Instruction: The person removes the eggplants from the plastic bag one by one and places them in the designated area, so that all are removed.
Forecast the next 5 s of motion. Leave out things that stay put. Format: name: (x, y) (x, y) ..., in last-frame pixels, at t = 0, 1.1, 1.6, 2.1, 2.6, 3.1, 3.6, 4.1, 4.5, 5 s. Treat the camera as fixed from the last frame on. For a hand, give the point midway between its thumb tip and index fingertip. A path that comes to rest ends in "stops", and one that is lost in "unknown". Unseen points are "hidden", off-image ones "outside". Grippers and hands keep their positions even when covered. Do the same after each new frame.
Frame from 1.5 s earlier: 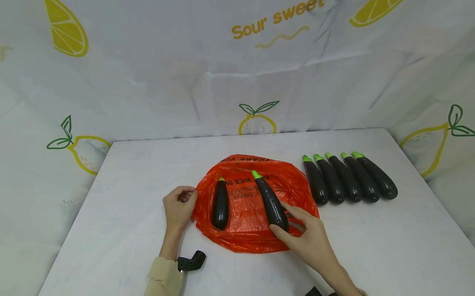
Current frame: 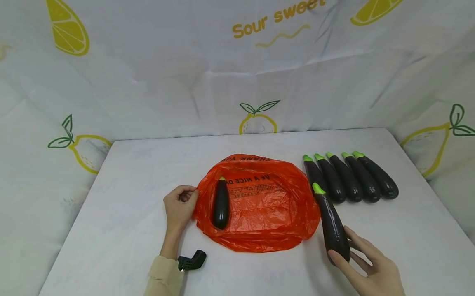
dark purple eggplant with green stem: (332, 226) (346, 241) (344, 238) stops
right hand: (343, 241) (356, 254) (353, 250) (354, 248) (358, 244) (358, 231) (337, 221) (315, 208) (292, 202) (259, 201)

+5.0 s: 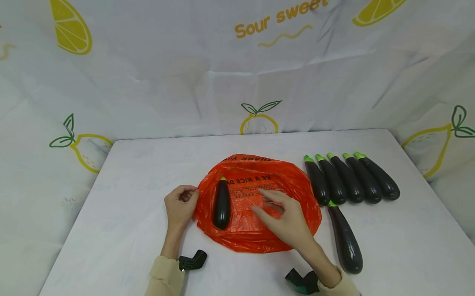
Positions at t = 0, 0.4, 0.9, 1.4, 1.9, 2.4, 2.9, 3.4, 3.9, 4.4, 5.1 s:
dark purple eggplant with green stem: (222, 205) (222, 205) (222, 205) (221, 204) (221, 204) (224, 204) (228, 205) (232, 205) (234, 205) (239, 206) (254, 204)
right hand: (260, 201) (240, 202) (228, 203) (226, 204) (226, 204) (228, 205) (232, 206) (236, 206) (239, 208) (243, 210) (260, 209)

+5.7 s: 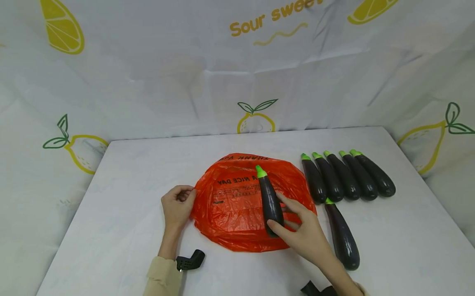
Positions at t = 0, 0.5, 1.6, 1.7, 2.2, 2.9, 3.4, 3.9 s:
dark purple eggplant with green stem: (270, 203) (287, 203) (347, 217) (352, 220) (372, 233) (370, 240) (363, 236) hidden
right hand: (277, 208) (294, 210) (358, 225) (362, 227) (383, 237) (379, 243) (374, 241) unknown

